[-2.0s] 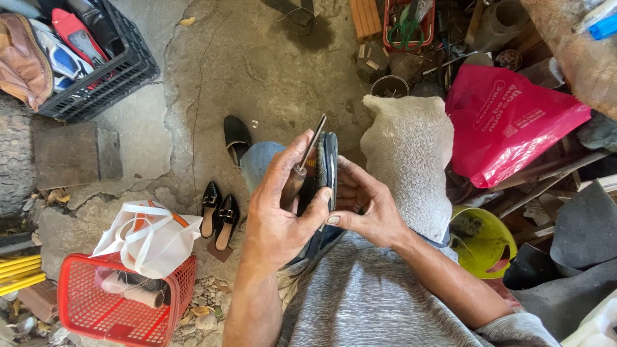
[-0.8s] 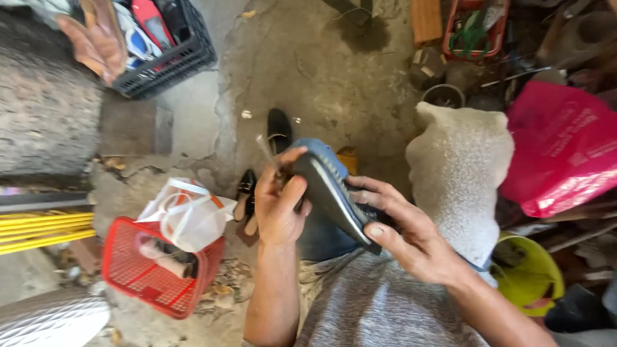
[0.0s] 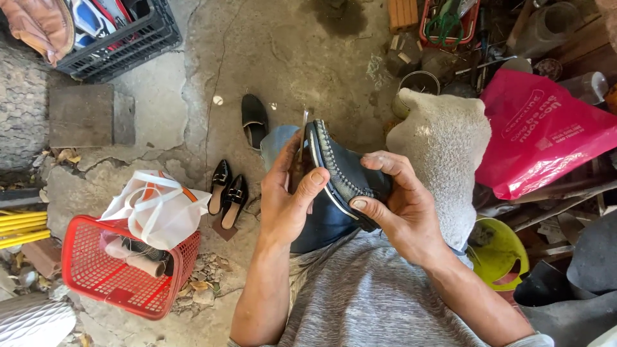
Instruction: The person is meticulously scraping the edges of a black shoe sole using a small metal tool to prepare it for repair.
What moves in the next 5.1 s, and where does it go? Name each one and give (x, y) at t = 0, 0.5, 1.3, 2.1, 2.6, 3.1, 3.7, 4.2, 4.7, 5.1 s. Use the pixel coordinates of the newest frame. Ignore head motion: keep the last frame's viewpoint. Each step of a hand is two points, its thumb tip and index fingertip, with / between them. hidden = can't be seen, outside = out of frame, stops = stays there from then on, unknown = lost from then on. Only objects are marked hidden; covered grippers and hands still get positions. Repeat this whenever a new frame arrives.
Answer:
black loafer shoe: (343, 177) (358, 174) (369, 177) (364, 179) (389, 189) (412, 174) (307, 190) (261, 160) hidden hidden
small metal tool with wooden handle: (299, 154) (314, 163) (329, 177) (312, 175) (341, 180) hidden hidden hidden hidden hidden
left hand: (331, 168)/(309, 132) (348, 191)/(316, 125) (364, 204)/(343, 149) (348, 202)/(329, 158) (362, 204)/(352, 167) (379, 233)/(364, 194) (284, 240)/(285, 219) (261, 182)/(264, 189) (348, 149)/(353, 153) (375, 135)/(382, 135)
right hand: (356, 197)/(368, 162) (364, 197)/(378, 163) (377, 189)/(378, 159) (387, 212)/(378, 174) (366, 217)/(392, 146) (416, 181)/(461, 154) (401, 202)/(406, 158) (417, 156)/(447, 120) (406, 136)/(437, 103) (422, 133)/(456, 100)

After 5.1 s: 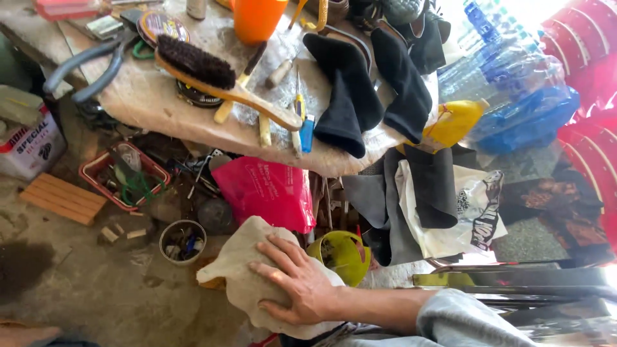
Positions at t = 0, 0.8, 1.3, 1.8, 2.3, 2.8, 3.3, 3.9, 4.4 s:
black loafer shoe: hidden hidden (234, 284) (234, 275) (228, 267) (197, 276) (197, 267) (229, 266) (234, 272)
left hand: (201, 306)/(204, 296) (246, 255)/(242, 245) outside outside outside outside outside outside outside
right hand: (262, 303)/(252, 263) (295, 318)/(286, 295) (319, 328)/(275, 299) (318, 313)/(281, 299) (310, 302)/(259, 316) (302, 342)/(262, 293) outside/(288, 279) outside outside

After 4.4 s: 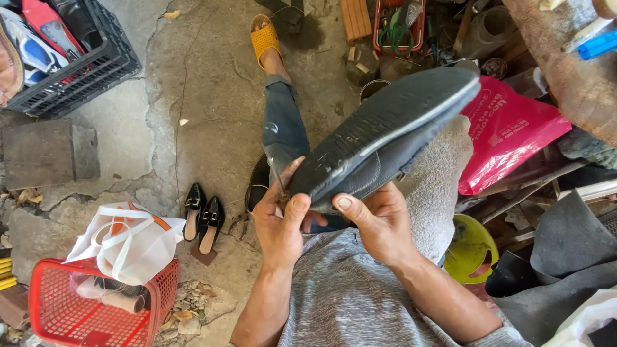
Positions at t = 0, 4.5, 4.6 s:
black loafer shoe: (384, 138) (335, 159) (357, 163)
left hand: (303, 198)/(298, 164) (260, 168)/(264, 147) (285, 198)/(287, 164)
right hand: (328, 199)/(339, 181) (325, 210)/(308, 198) (320, 212)/(308, 208)

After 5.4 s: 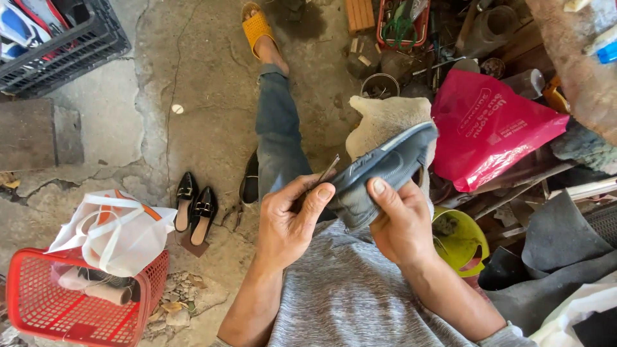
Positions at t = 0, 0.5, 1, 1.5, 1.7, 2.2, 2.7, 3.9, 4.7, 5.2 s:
black loafer shoe: (382, 173) (380, 176) (403, 152) (395, 153) (385, 157) (364, 187) (356, 202) (346, 152) (336, 144) (338, 143)
small metal tool with wooden handle: (313, 185) (315, 185) (301, 194) (307, 218) (297, 213) (301, 190) (305, 206) (298, 185) (304, 191) (306, 191)
left hand: (328, 190)/(334, 179) (327, 188)/(332, 185) (329, 211)/(317, 178) (341, 234)/(317, 191) (326, 224)/(309, 187) (343, 217)/(324, 173) (333, 215)/(322, 194) (298, 209)/(297, 189) (306, 214)/(306, 193) (312, 218)/(305, 196)
right hand: (371, 179)/(366, 177) (363, 189)/(359, 183) (347, 222)/(345, 201) (374, 195)/(357, 175) (373, 200)/(355, 177) (369, 239)/(344, 197) (361, 221)/(368, 168) (351, 145)/(367, 129) (344, 137)/(363, 115) (344, 138)/(362, 120)

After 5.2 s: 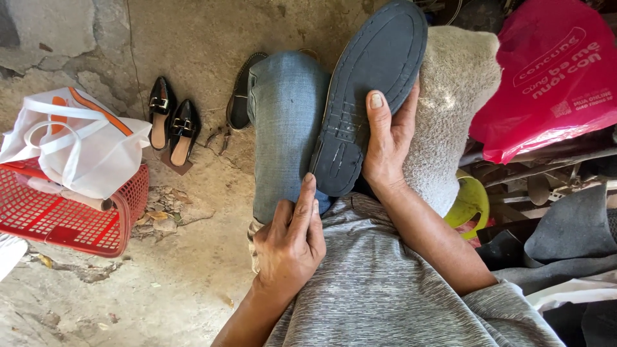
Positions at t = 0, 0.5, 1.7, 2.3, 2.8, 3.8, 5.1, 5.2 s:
black loafer shoe: (366, 98) (366, 96) (363, 94) (363, 94) (356, 131) (357, 123) (352, 139) (350, 140)
small metal tool with wooden handle: (312, 169) (312, 158) (319, 127) (325, 108) (319, 154) (320, 144) (303, 151) (305, 149)
left hand: (315, 204)/(310, 179) (314, 191)/(309, 168) (320, 164)/(324, 133) (327, 145)/(328, 112) (318, 188)/(321, 160) (323, 179)/(324, 150) (299, 192)/(296, 165) (303, 189)/(300, 163)
right hand: (379, 96)/(408, 67) (375, 90)/(405, 60) (367, 87)/(410, 57) (369, 86)/(404, 57) (363, 119)/(405, 84) (357, 117)/(390, 84) (368, 130)/(399, 85) (363, 130)/(393, 85)

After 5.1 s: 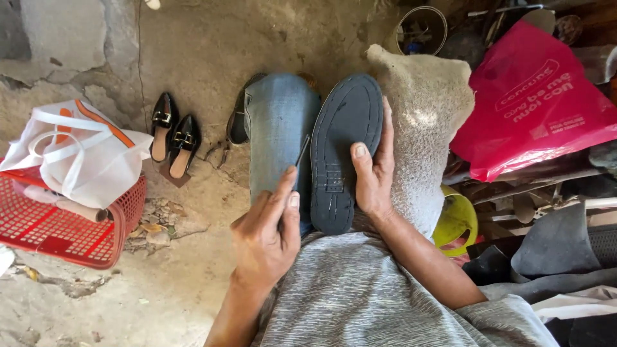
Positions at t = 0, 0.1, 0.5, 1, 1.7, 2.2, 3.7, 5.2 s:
small metal tool with wooden handle: (298, 161) (300, 160) (303, 163) (309, 156) (313, 124) (298, 144) (302, 138) (307, 122)
left hand: (293, 199)/(291, 174) (297, 197)/(295, 172) (298, 195)/(303, 169) (307, 186)/(310, 158) (313, 158)/(317, 131) (294, 181)/(292, 158) (302, 172)/(300, 146) (304, 156)/(305, 129)
right hand: (359, 144)/(387, 104) (354, 144)/(382, 104) (347, 146)/(385, 101) (340, 144)/(386, 97) (338, 149)/(379, 101) (333, 146)/(365, 96) (324, 147)/(360, 96) (326, 148)/(360, 97)

